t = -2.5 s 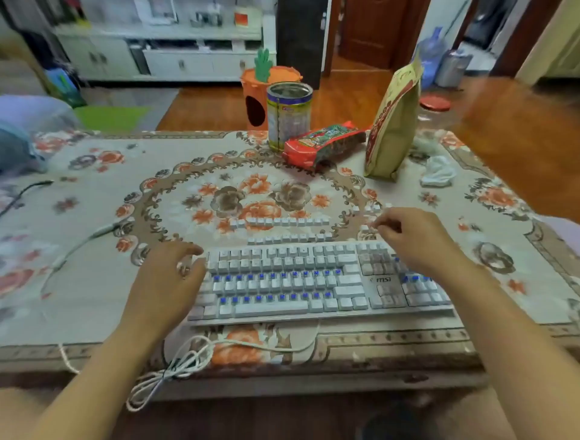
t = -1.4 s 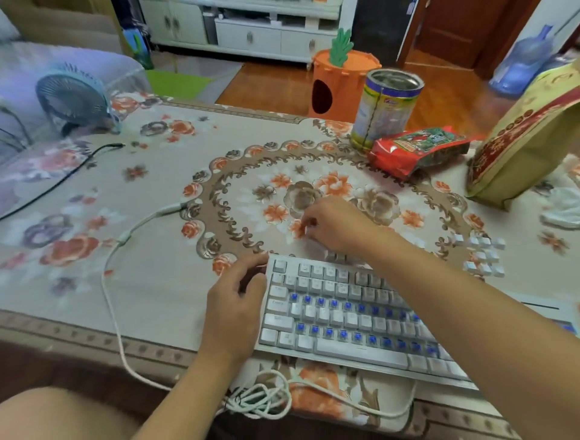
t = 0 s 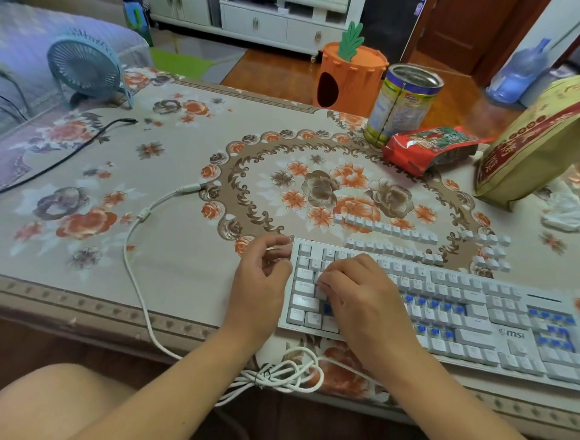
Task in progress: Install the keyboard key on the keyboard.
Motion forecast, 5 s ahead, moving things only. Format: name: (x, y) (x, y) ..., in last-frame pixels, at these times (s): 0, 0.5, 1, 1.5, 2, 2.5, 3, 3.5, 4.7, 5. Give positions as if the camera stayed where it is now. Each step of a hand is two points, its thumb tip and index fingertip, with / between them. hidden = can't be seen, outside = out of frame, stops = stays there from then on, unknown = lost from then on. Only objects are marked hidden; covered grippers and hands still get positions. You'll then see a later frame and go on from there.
white keycap: (338, 218) (338, 218) (338, 218) (338, 218) (335, 217) (352, 217) (332, 280) stops
left hand: (282, 264)/(292, 243) (287, 266)/(296, 243) (287, 268)/(297, 247) (285, 265)/(295, 248) (288, 264)/(302, 251) (316, 303)/(320, 283) (315, 307)/(321, 283) (311, 303)/(321, 282) (308, 300)/(314, 274) (322, 312)/(328, 274)
right hand: (338, 293)/(328, 287) (320, 284)/(323, 288) (321, 282)/(328, 294) (370, 218)/(361, 214) (340, 220)/(338, 220) (356, 217)/(352, 207) (337, 286)/(337, 282) (348, 288)/(341, 287) (356, 212)/(354, 203) (350, 219)/(347, 215)

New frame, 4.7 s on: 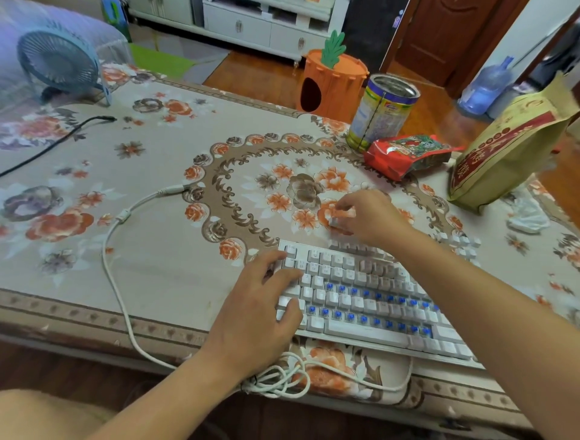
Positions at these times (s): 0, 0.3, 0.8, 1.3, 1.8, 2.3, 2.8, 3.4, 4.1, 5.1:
white keycap: (333, 220) (330, 221) (346, 228) (331, 285) (329, 284) (329, 284) (342, 286) (330, 284) stops
white keycap: (344, 224) (344, 224) (344, 224) (344, 224) (344, 224) (344, 224) (344, 224) (343, 226) (367, 236) (351, 287)
left hand: (294, 302)/(299, 276) (307, 313)/(313, 276) (315, 315)/(319, 270) (307, 308)/(313, 273) (306, 308)/(311, 277) (301, 306)/(310, 275) (317, 317)/(320, 279) (311, 312)/(310, 284) (332, 316)/(329, 284) (328, 326)/(322, 281)
right hand: (340, 215)/(338, 206) (333, 222)/(331, 218) (347, 232)/(341, 222) (334, 292)/(333, 284) (334, 289)/(335, 285) (349, 293)/(334, 283) (366, 295)/(344, 282) (346, 222)/(342, 211) (367, 237)/(357, 231) (354, 291)/(355, 287)

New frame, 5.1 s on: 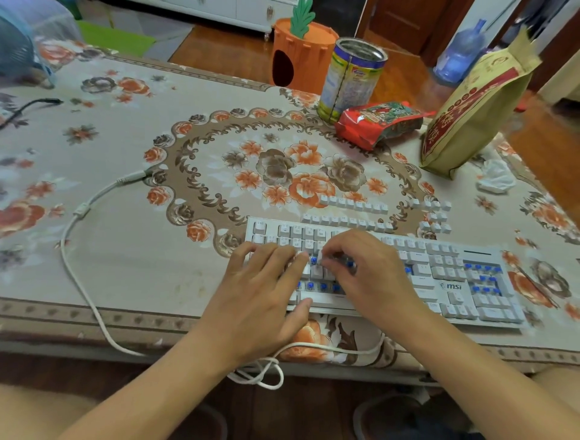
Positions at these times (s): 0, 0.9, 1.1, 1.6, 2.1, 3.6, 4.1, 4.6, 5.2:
white keycap: (324, 200) (324, 200) (324, 200) (324, 200) (324, 200) (322, 197) (320, 188) (333, 263) (327, 259)
left hand: (302, 297)/(294, 254) (277, 279)/(269, 245) (275, 279)/(266, 243) (265, 271)/(262, 240) (266, 269)/(262, 239) (269, 271)/(262, 239) (268, 271)/(263, 239) (270, 273)/(263, 241) (271, 275)/(264, 244)
right hand: (326, 261)/(326, 256) (330, 263)/(314, 255) (329, 258)/(311, 259) (338, 265)/(313, 261) (339, 264)/(314, 260) (323, 199)/(320, 189) (319, 188)/(312, 183) (340, 272)/(338, 268) (334, 265)/(330, 260)

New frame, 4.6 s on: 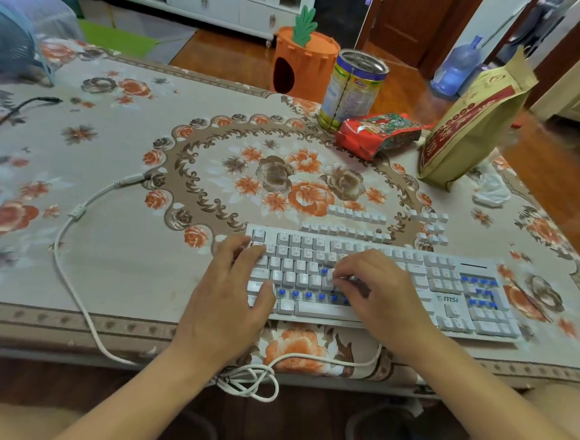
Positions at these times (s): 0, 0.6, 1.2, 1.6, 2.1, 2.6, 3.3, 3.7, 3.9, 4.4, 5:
white keycap: (332, 210) (332, 210) (332, 210) (332, 210) (332, 210) (328, 202) (338, 269) stops
left hand: (268, 282)/(261, 249) (269, 284)/(262, 252) (273, 288)/(264, 253) (277, 294)/(267, 255) (275, 288)/(266, 252) (270, 281)/(262, 249) (269, 283)/(261, 250) stops
right hand: (339, 283)/(337, 278) (332, 275)/(329, 270) (339, 277)/(325, 276) (334, 273)/(321, 273) (354, 212)/(344, 207) (326, 201)/(322, 198) (347, 275)/(345, 273) (351, 276)/(343, 273) (350, 275)/(343, 273) (360, 282)/(343, 271) (346, 280)/(334, 283)

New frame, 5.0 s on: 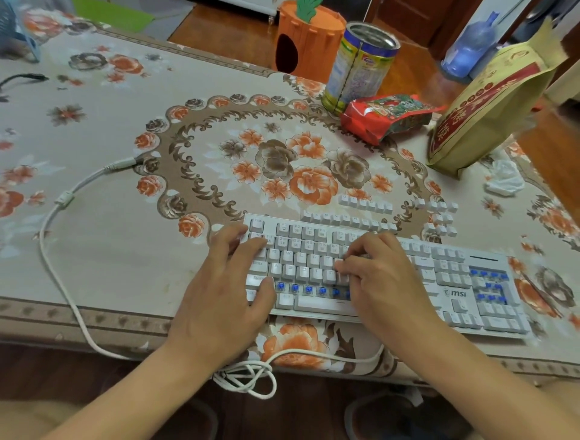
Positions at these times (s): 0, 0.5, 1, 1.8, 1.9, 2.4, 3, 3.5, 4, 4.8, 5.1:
white keycap: (343, 199) (343, 199) (342, 196) (394, 251) (382, 259) (359, 271) (354, 272) stops
white keycap: (353, 201) (353, 201) (353, 201) (353, 201) (353, 201) (353, 201) (353, 201) (353, 201) (353, 201) (350, 184) (392, 261)
left hand: (269, 280)/(261, 244) (268, 281)/(261, 245) (265, 274)/(260, 241) (294, 228)/(281, 188) (307, 225)/(292, 195) (299, 243)/(286, 219) (294, 251)/(281, 220) (304, 266)/(287, 216) (309, 259)/(294, 215) (306, 259)/(289, 221) (346, 301)/(318, 229)
right hand: (349, 273)/(336, 276) (373, 240)/(354, 241) (347, 201)/(337, 193) (395, 259)/(393, 249) (382, 261)/(382, 255) (363, 279)/(359, 274) (362, 283)/(358, 274) (372, 290)/(353, 275) (395, 252)/(375, 242) (350, 190)/(346, 179) (393, 266)/(392, 260)

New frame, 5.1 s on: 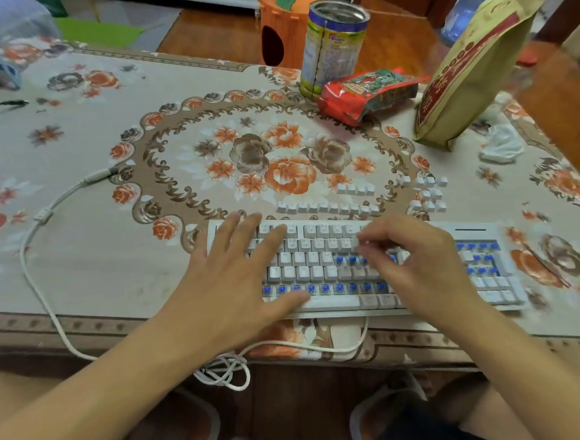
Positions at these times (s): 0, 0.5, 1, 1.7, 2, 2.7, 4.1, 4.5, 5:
white keycap: (358, 243) (341, 258) (335, 255) (334, 256) (336, 255) (345, 255) stops
white keycap: (342, 188) (342, 188) (342, 188) (342, 188) (342, 188) (336, 185) (352, 255) stops
left hand: (307, 289)/(284, 219) (281, 326)/(283, 224) (287, 315)/(281, 218) (292, 305)/(283, 223) (293, 305)/(284, 222) (291, 305)/(285, 218) (312, 303)/(316, 249) (303, 303)/(302, 246) (290, 306)/(290, 247)
right hand: (361, 249)/(359, 243) (351, 262)/(348, 261) (346, 262)/(341, 257) (354, 261)/(341, 268) (357, 261)/(339, 264) (341, 188)/(334, 188) (353, 260)/(351, 251) (355, 261)/(353, 253) (355, 260)/(351, 260)

